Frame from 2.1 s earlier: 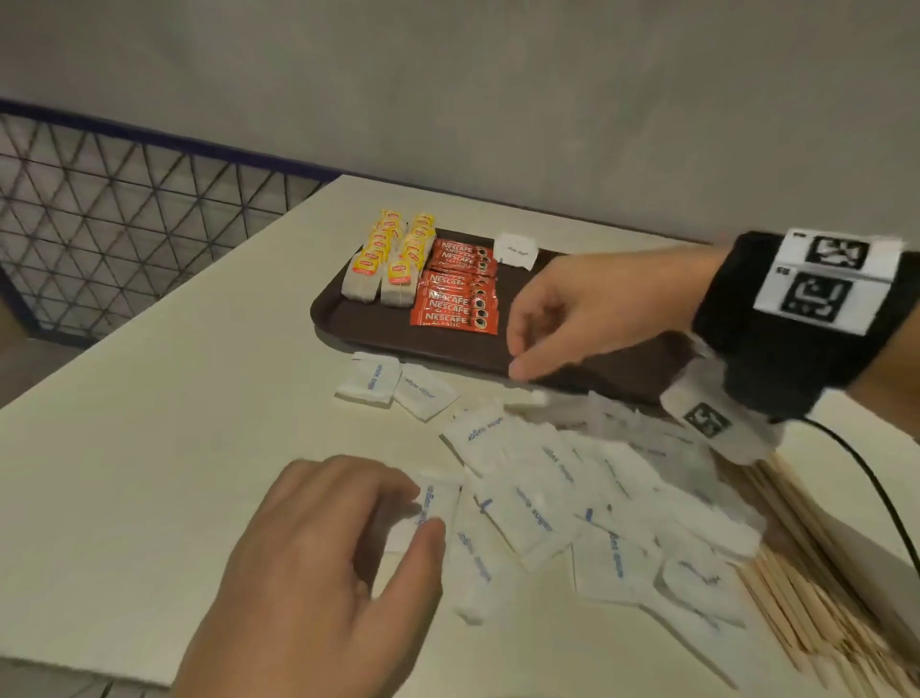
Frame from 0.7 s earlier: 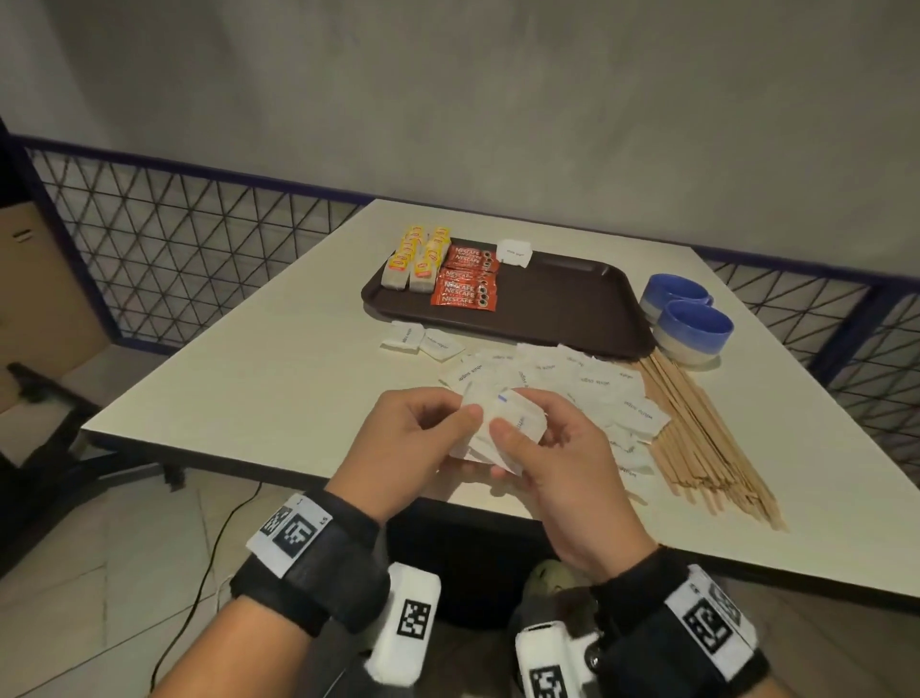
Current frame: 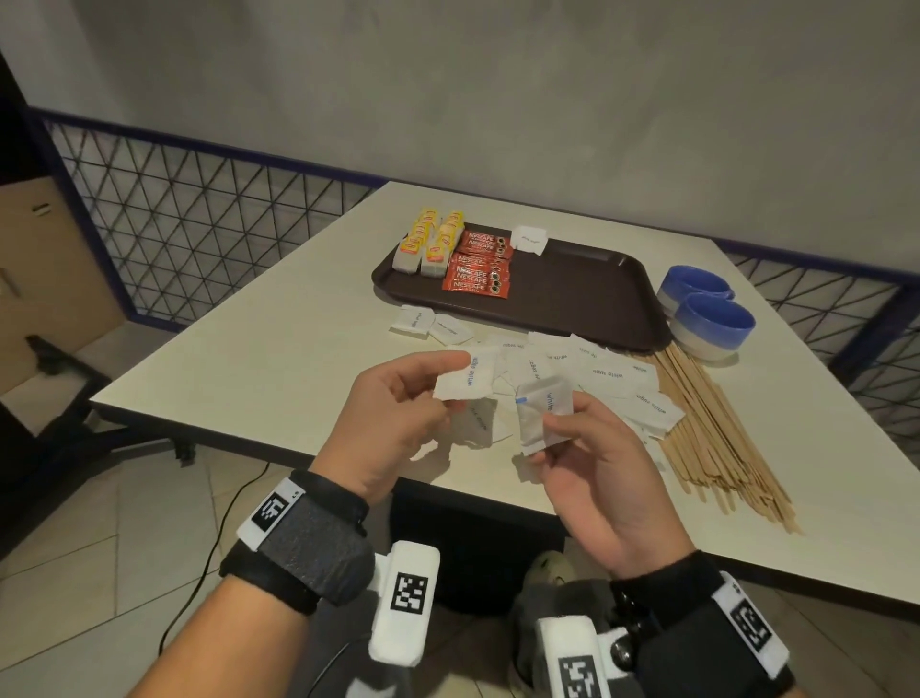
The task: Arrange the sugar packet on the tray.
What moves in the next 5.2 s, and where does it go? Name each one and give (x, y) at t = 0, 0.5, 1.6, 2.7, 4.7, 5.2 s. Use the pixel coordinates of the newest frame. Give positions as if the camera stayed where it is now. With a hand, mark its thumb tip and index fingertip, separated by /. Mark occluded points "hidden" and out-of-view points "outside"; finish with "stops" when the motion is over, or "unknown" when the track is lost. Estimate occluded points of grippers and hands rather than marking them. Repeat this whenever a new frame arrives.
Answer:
small stack of white sugar packets: (506, 396) (488, 406) (512, 411) (565, 206) (526, 237) (526, 237)
left hand: (448, 416)/(470, 366) (468, 389)/(472, 384) (482, 415)/(493, 402) (468, 399)/(478, 400) (471, 426)/(464, 417) (469, 425)/(468, 392)
right hand: (539, 422)/(528, 401) (546, 417)/(526, 416) (507, 412)/(505, 407) (571, 212)/(570, 212) (538, 308)/(545, 300) (497, 402)/(508, 342)

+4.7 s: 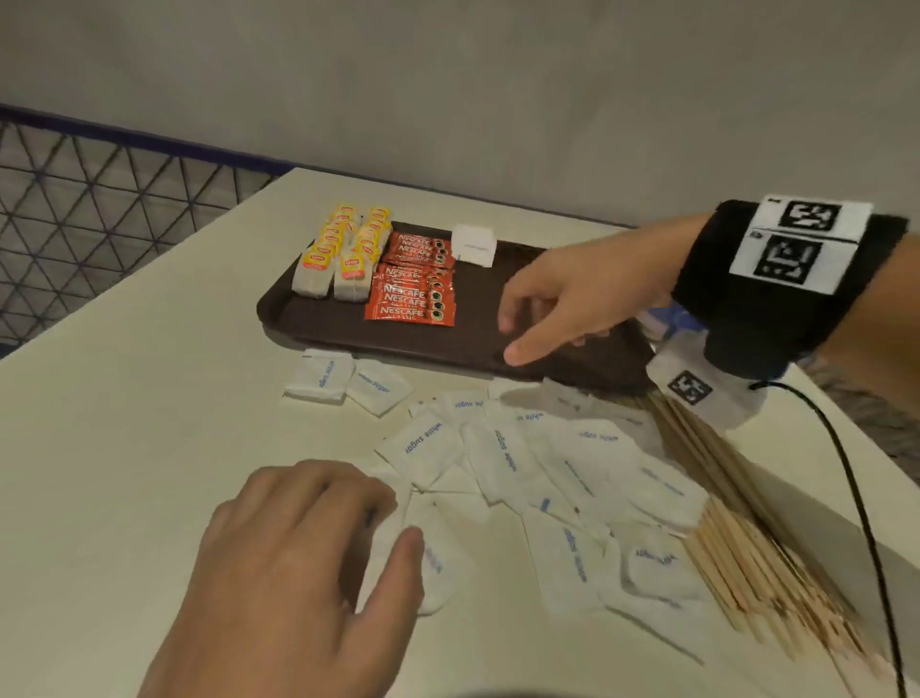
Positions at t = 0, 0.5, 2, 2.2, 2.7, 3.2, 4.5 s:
small stack of white sugar packets: hidden hidden (426, 452) (448, 449) (458, 488) (446, 476) (488, 547)
bunch of white sugar packets: hidden hidden hidden hidden hidden (319, 478) (338, 540)
left hand: (416, 589)/(402, 560) (411, 597)/(407, 518) (393, 519)/(377, 486) (410, 576)/(368, 432) (423, 529)/(478, 450) (356, 481)/(371, 478) (377, 493)/(363, 477)
right hand: (502, 356)/(507, 336) (453, 516)/(461, 399) (403, 476)/(411, 425) (446, 456)/(455, 433) (453, 457)/(433, 443) (488, 456)/(505, 419) (484, 574)/(488, 516)

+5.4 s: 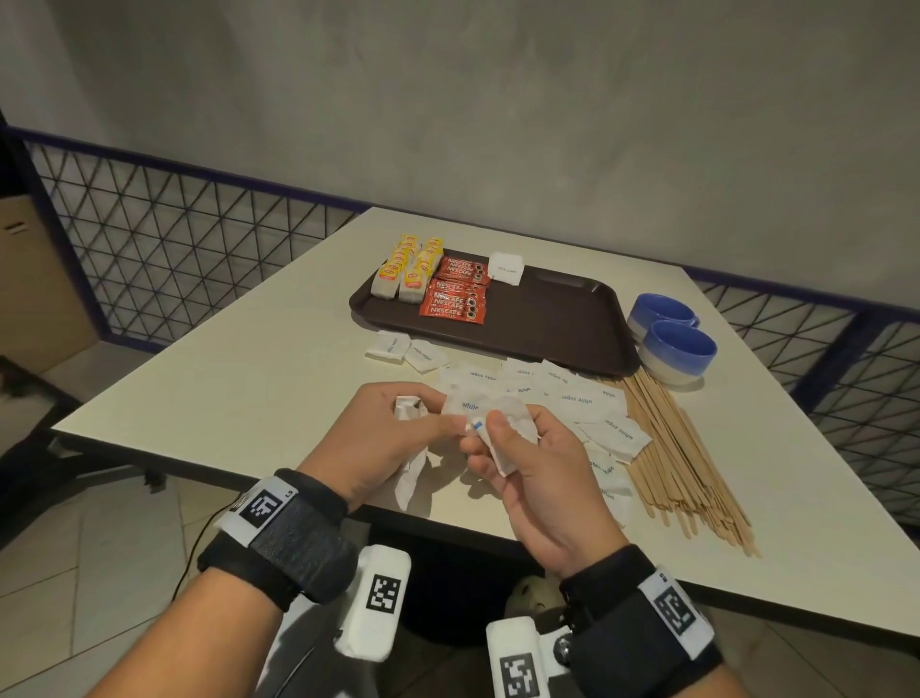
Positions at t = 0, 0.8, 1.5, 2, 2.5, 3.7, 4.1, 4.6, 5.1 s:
small stack of white sugar packets: (492, 429) (464, 437) (461, 407) (461, 407) (461, 407) hidden hidden hidden (502, 272)
left hand: (470, 417)/(459, 419) (443, 396)/(445, 421) (441, 396)/(443, 417) (439, 394)/(449, 420) (450, 412)/(452, 413) unknown
right hand: (490, 413)/(489, 401) (471, 425)/(465, 434) (468, 434)/(467, 429) (475, 410)/(460, 428) (480, 402)/(470, 432) unknown

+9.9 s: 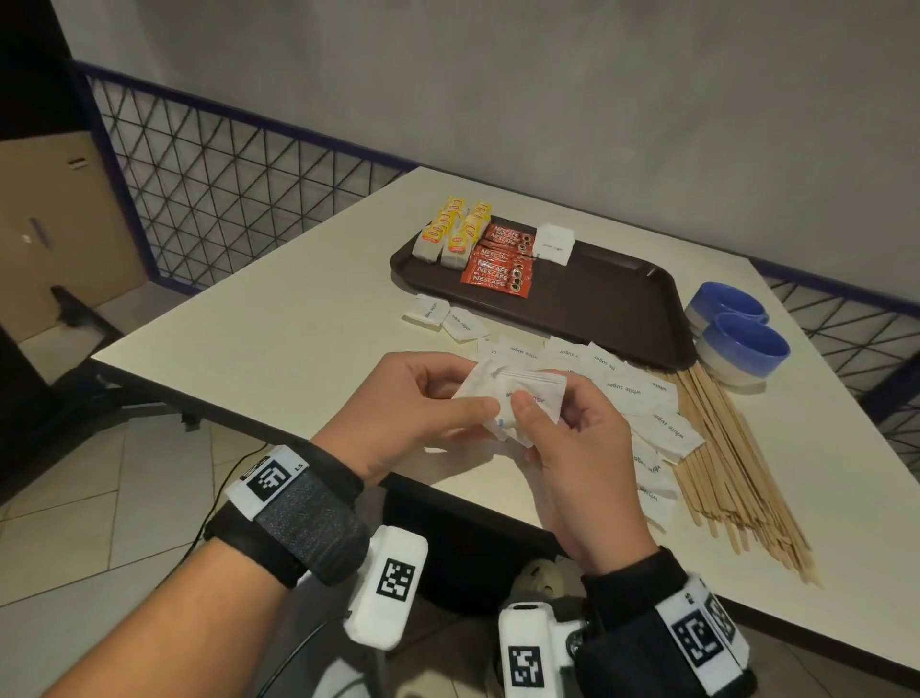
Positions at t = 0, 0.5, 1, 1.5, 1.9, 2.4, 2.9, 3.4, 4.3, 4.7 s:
bunch of white sugar packets: (510, 396) (501, 393) (498, 384) (489, 392) (496, 401) (555, 291) hidden hidden hidden (553, 251)
left hand: (495, 407)/(500, 384) (496, 409)/(498, 373) (475, 402)/(486, 368) (489, 402)/(494, 374) (483, 399)/(502, 381) (466, 375)/(468, 342) unknown
right hand: (522, 395)/(522, 373) (507, 388)/(524, 366) (501, 405)/(518, 360) (521, 388)/(510, 367) (508, 400)/(498, 383) (559, 289)/(558, 286) unknown

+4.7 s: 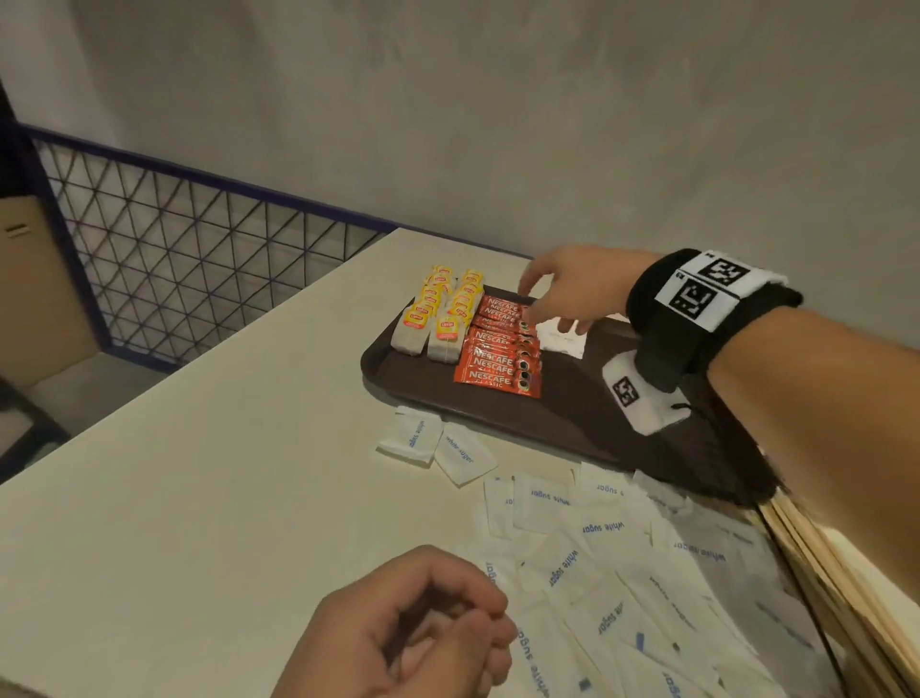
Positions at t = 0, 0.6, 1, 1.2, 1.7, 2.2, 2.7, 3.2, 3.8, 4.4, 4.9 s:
handful of white sugar packets: hidden hidden hidden hidden hidden (633, 644) (608, 592) (593, 511) (434, 576) (444, 570) (492, 632)
white sugar packet: (411, 435) (448, 441) (480, 447) (499, 450) hidden hidden hidden hidden hidden hidden hidden
white sugar packet: (463, 453) (493, 489) (519, 520) (535, 538) hidden hidden hidden hidden hidden hidden hidden
left hand: (491, 675)/(502, 670) (448, 613)/(486, 623) (446, 608)/(480, 615) (449, 609)/(476, 614) (467, 613)/(495, 619) (471, 614)/(500, 618) (474, 621)/(508, 627) (533, 619)/(519, 574) (478, 584)/(476, 517) (457, 601)/(468, 517) (522, 630)/(532, 568)
right hand: (522, 318)/(520, 295) (459, 491)/(455, 477) (522, 479)/(488, 498) (558, 469)/(524, 486) outside/(654, 635) outside/(604, 610) (628, 581)/(589, 554) (567, 511)/(570, 467) (459, 673)/(397, 551) (584, 665)/(567, 613) (549, 677)/(563, 618)

